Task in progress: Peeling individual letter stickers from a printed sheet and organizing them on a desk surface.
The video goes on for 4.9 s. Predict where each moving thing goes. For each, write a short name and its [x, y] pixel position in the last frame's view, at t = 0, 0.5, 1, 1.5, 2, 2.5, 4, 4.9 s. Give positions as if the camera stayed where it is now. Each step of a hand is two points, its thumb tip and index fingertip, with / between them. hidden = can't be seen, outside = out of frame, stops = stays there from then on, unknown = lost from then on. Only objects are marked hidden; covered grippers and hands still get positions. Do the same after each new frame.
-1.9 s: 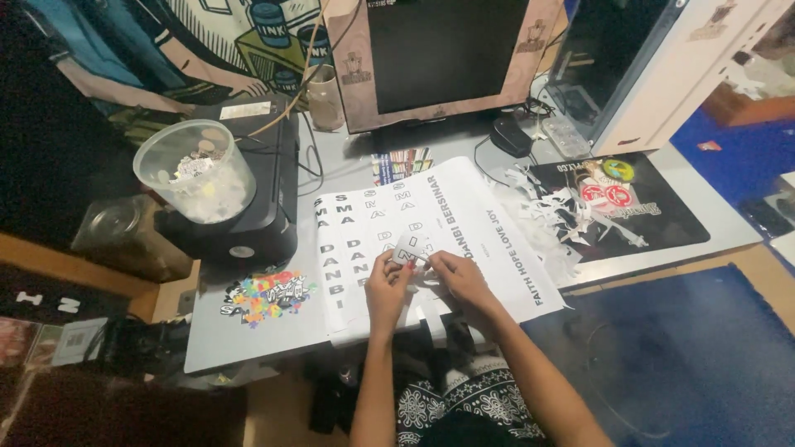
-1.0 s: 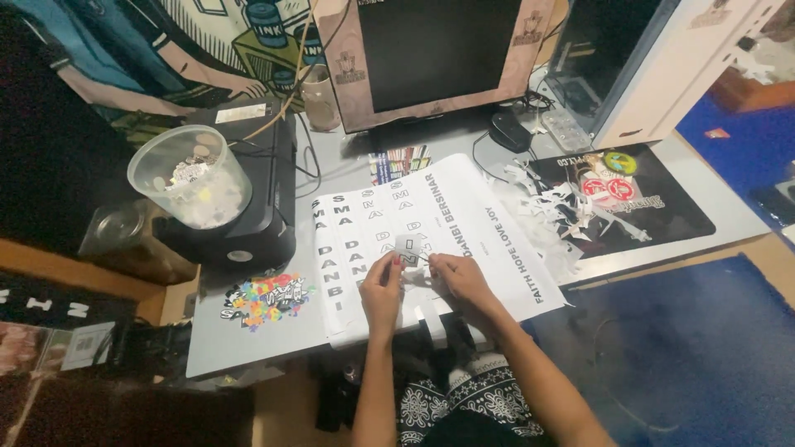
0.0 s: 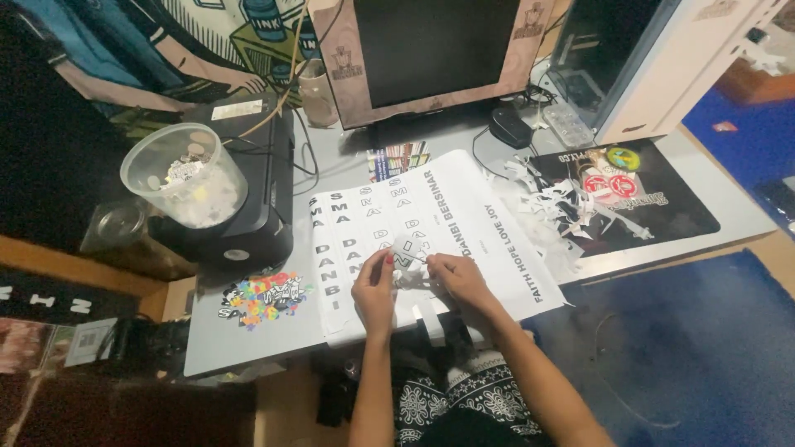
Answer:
left hand: [393, 257]/[389, 251] [396, 259]/[389, 250] [398, 259]/[391, 251] [409, 258]/[398, 254] [412, 261]/[398, 251] [410, 261]/[400, 257] [396, 261]/[392, 253] [408, 262]/[402, 259]
right hand: [429, 258]/[430, 279] [427, 258]/[434, 280] [425, 257]/[437, 281] [426, 256]/[439, 280] [427, 256]/[439, 280] [419, 267]/[423, 265] [425, 254]/[424, 261] [429, 252]/[428, 275]

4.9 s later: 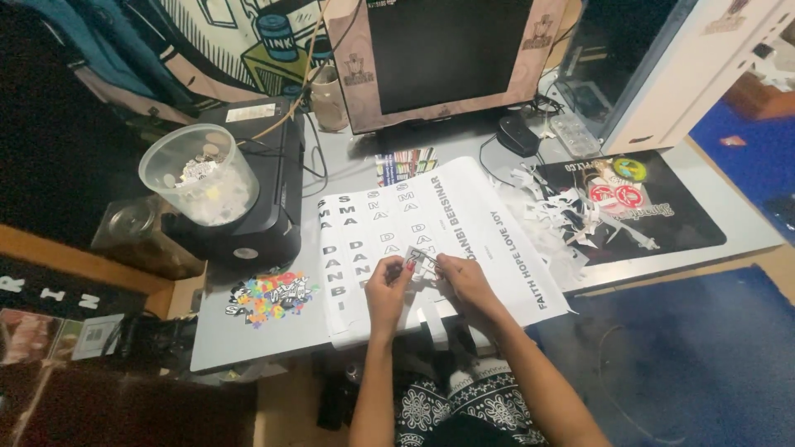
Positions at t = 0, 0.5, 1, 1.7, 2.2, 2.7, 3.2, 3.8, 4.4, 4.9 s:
left hand: [414, 263]/[408, 261] [415, 263]/[410, 261] [412, 264]/[409, 262] [412, 262]/[410, 261] [417, 263]/[413, 261] [401, 258]/[398, 257] [396, 256]/[394, 255] [395, 256]/[391, 255] [401, 259]/[388, 253] [408, 262]/[392, 256]

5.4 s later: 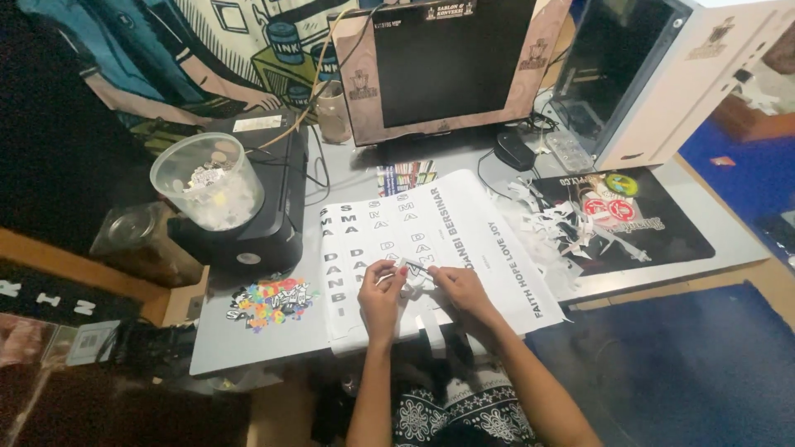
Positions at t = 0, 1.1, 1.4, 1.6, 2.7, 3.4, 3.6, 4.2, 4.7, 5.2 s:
small white paper piece with outlined letters: [414, 276] [416, 275] [410, 272] [411, 274] [416, 271] [395, 264] [399, 265] [412, 272] stops
left hand: [406, 269]/[392, 263] [408, 269]/[400, 263] [396, 268]/[393, 262] [400, 268]/[393, 262] [426, 278]/[407, 258] [392, 268]/[388, 262] [399, 270]/[390, 260] [411, 270]/[407, 263] [417, 272]/[410, 268] [418, 273]/[411, 269]
right hand: [426, 266]/[440, 291] [426, 264]/[438, 291] [423, 269]/[436, 295] [424, 269]/[438, 296] [434, 265]/[438, 289] [439, 263]/[435, 258] [425, 274]/[423, 261] [418, 278]/[420, 272] [422, 277]/[420, 275] [417, 282]/[416, 281]

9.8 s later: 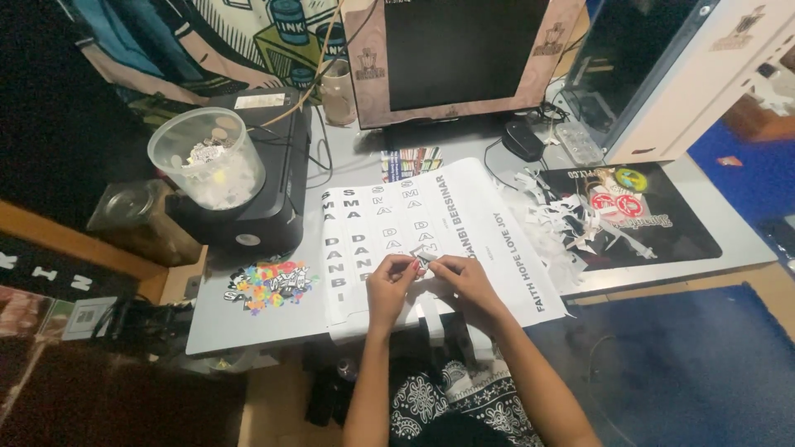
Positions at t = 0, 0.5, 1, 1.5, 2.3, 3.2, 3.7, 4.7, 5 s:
right hand: [424, 268]/[422, 275] [423, 264]/[421, 269] [428, 258]/[429, 256] [432, 259]/[430, 273] [431, 262]/[436, 282] stops

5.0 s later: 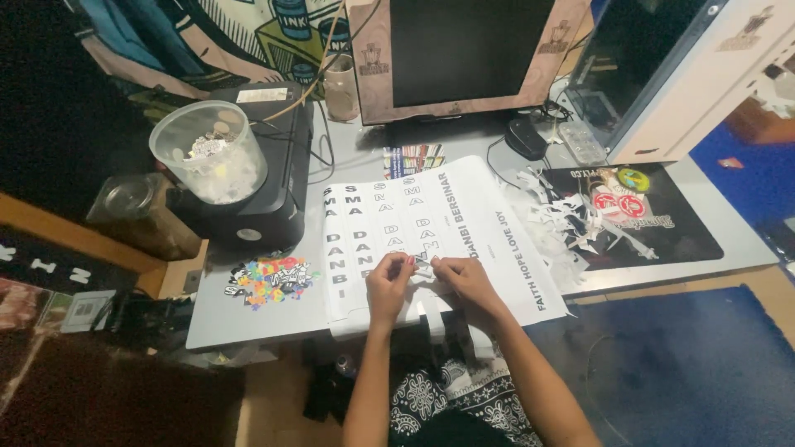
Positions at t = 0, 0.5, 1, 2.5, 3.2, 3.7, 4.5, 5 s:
left hand: [413, 256]/[414, 260] [413, 255]/[414, 261] [407, 257]/[409, 260] [411, 259]/[408, 250] [413, 261]/[412, 255] [414, 260]/[413, 256] [414, 259]/[412, 255] [403, 256]/[403, 249]
right hand: [431, 262]/[442, 285] [431, 263]/[442, 285] [435, 257]/[439, 277] [428, 265]/[426, 277] [429, 261]/[431, 277] [428, 262]/[433, 279] [428, 262]/[432, 279] [430, 260]/[427, 276]

